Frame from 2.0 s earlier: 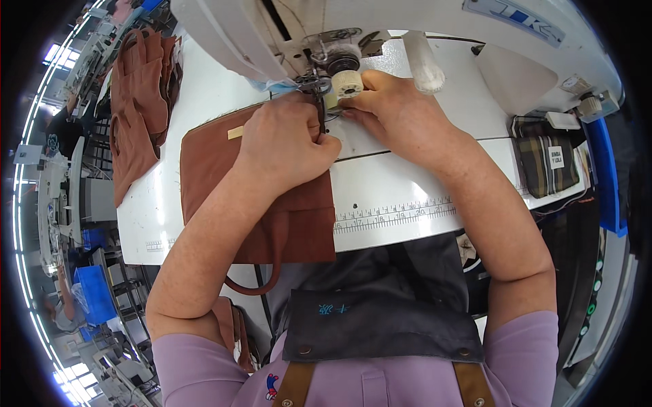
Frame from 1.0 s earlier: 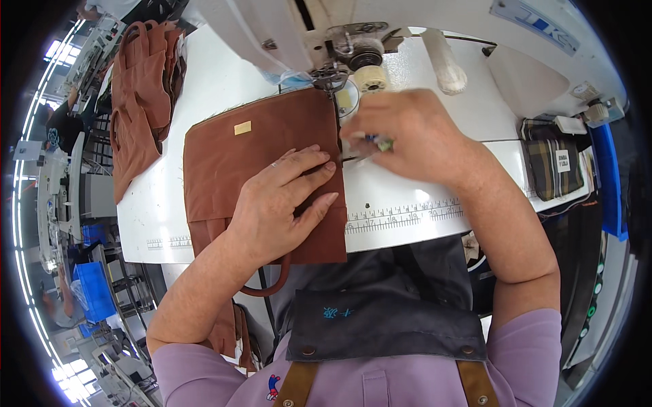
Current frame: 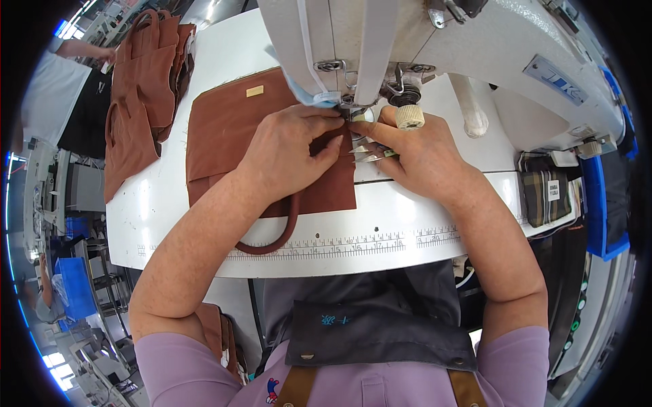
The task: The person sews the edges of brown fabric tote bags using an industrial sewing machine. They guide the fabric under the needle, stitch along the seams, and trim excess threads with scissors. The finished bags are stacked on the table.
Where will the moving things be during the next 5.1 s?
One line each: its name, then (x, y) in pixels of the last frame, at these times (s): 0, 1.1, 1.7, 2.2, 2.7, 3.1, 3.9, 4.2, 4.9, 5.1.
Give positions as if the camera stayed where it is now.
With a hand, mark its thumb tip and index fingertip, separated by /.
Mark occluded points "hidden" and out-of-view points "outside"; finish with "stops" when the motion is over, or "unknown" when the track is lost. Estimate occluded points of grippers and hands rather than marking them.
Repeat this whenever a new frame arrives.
brown fabric tote bag: (267, 144) (266, 148) (266, 144) (265, 128) (262, 115) (248, 135) (245, 190) (115, 274) (176, 322) (196, 323)
small thread snips: (375, 152) (379, 181) (380, 177) (378, 165) (379, 151) (383, 133) (394, 122) (417, 109) (424, 97) (426, 101)
left hand: (333, 140)/(337, 121) (333, 175)/(341, 145) (332, 173)/(339, 146) (330, 151)/(338, 129) (323, 129)/(330, 114) (306, 162)/(316, 134) (247, 299)/(225, 295) (86, 332)/(97, 327) (154, 348)/(165, 349) (175, 354)/(185, 353)
right hand: (375, 154)/(360, 131) (373, 174)/(365, 161) (373, 169)/(366, 155) (374, 158)/(365, 141) (374, 146)/(375, 135) (380, 131)/(380, 121) (391, 127)/(375, 107) (402, 110)/(390, 96) (410, 99)/(400, 88) (412, 101)/(401, 90)

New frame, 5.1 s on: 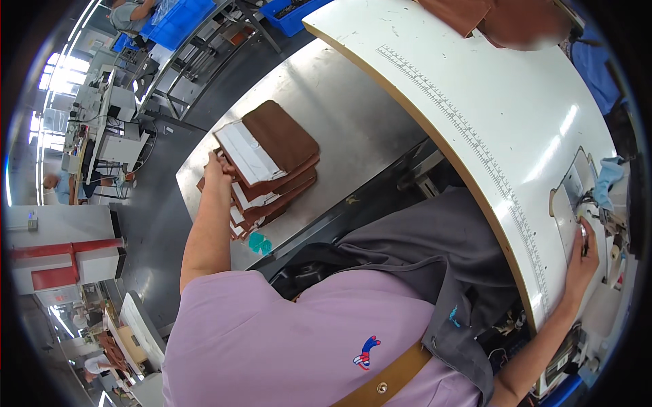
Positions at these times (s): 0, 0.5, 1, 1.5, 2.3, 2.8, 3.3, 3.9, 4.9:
brown fabric tote bag: (267, 144) (269, 152) (264, 160) (262, 153) (383, 191) stops
brown fabric tote bag: (455, 12) (455, 12) (455, 12) (455, 12) outside outside outside (506, 176) (514, 165)
small thread snips: (584, 241) (583, 243) (578, 245) (573, 243) (558, 220) (555, 205) (559, 217) (564, 230) (557, 234)
left hand: (208, 145)/(219, 154) (208, 154)/(219, 162) (206, 154)/(216, 163) (209, 137)/(205, 146) outside outside unknown
right hand: (581, 232)/(582, 219) (580, 233)/(582, 220) (574, 237)/(577, 222) (568, 244)/(575, 220) (562, 218)/(566, 213) (557, 211)/(563, 207) (562, 215)/(567, 206) (565, 227)/(571, 216) (555, 227)/(565, 212)

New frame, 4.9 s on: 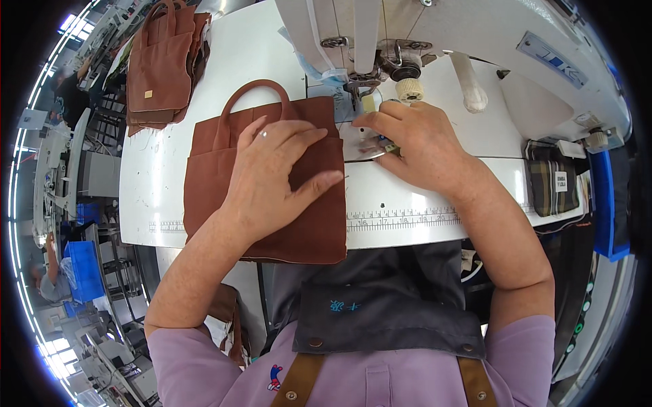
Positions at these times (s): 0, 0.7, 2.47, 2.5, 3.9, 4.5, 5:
brown fabric tote bag: (265, 183) (267, 185) (267, 186) (267, 186) (269, 185) (283, 157) (281, 152)
small thread snips: (379, 149) (356, 137) (358, 133) (358, 133) (360, 135) (371, 110) (373, 112)
left hand: (327, 182)/(316, 137) (326, 153)/(323, 144) (325, 149)/(321, 141) (325, 148)/(321, 141) (333, 168)/(335, 137) (350, 128)/(347, 102) (351, 125)/(347, 98)
right hand: (369, 147)/(360, 125) (365, 147)/(355, 135) (375, 148)/(368, 141) (375, 148)/(368, 140) (367, 144)/(366, 136) (377, 114)/(376, 104) (376, 113)/(385, 107)

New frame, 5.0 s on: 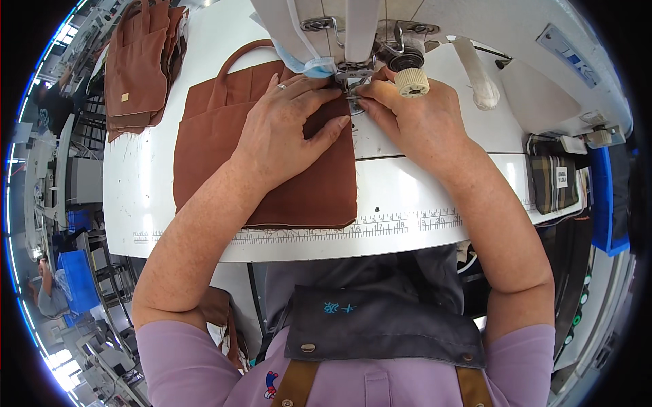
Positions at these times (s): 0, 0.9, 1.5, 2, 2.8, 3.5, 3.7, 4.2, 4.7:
small thread snips: (363, 104) (443, 65) (428, 76) (407, 100) (362, 114) (379, 105) (378, 106) (378, 108) (386, 120)
left hand: (339, 119)/(334, 90) (336, 120)/(330, 90) (337, 117)/(330, 88) (344, 169)/(325, 137) (315, 164)/(303, 158) (326, 171)/(335, 137) (327, 170)/(346, 116) (313, 168)/(339, 121) (328, 181)/(342, 126)
right hand: (367, 105)/(377, 98) (408, 47)/(401, 53) (392, 60)/(384, 66) (373, 101)/(396, 90) (372, 118)/(373, 106) (383, 126)/(378, 123) (381, 127)/(379, 124) (381, 128)/(380, 125) (378, 130)/(377, 114)

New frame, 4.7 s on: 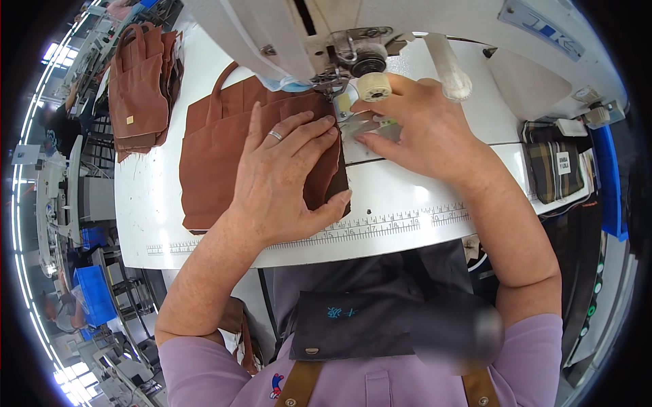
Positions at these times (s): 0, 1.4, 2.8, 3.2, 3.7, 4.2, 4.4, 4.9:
brown fabric tote bag: (263, 157) (251, 132) (252, 133) (253, 132) (252, 132) (256, 133) stops
small thread snips: (375, 124) (375, 128) (380, 193) (383, 179) (381, 186) (373, 227) stops
left hand: (324, 188)/(332, 134) (295, 145)/(310, 117) (318, 180)/(326, 171) (321, 183)/(325, 176) (305, 182)/(324, 167) (306, 182)/(323, 167) (312, 183)/(323, 168) (314, 186)/(326, 170)
right hand: (367, 134)/(365, 119) (363, 127)/(354, 112) (365, 176)/(355, 168) (366, 169)/(360, 160) (366, 178)/(355, 167) (358, 208)/(349, 190) (355, 215)/(345, 191) (361, 223)/(347, 194)

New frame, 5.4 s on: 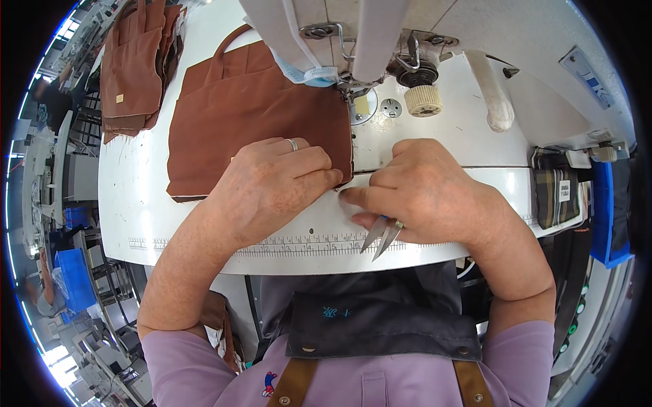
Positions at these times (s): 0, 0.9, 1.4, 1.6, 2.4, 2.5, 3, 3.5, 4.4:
brown fabric tote bag: (261, 124) (255, 122) (258, 121) (256, 123) (244, 89) (243, 87) (234, 129) (255, 178) (271, 187)
small thread snips: (384, 234) (381, 199) (384, 200) (390, 200) (380, 139) (381, 138) (378, 139) (381, 135) (387, 118)
left hand: (318, 193)/(331, 179) (322, 182)/(322, 173) (309, 185)/(338, 172) (308, 186)/(340, 175) (301, 107)/(334, 102) (298, 104)/(331, 98) (314, 141)/(333, 113) (322, 153)/(340, 117) (348, 132)/(344, 97)
right hand: (364, 217)/(365, 204) (362, 176)/(357, 164) (365, 180)/(364, 173) (364, 185)/(362, 171) (372, 136)/(359, 111) (372, 137)/(361, 110) (373, 139)/(359, 109) (372, 137)/(357, 111) (384, 117)/(380, 106)

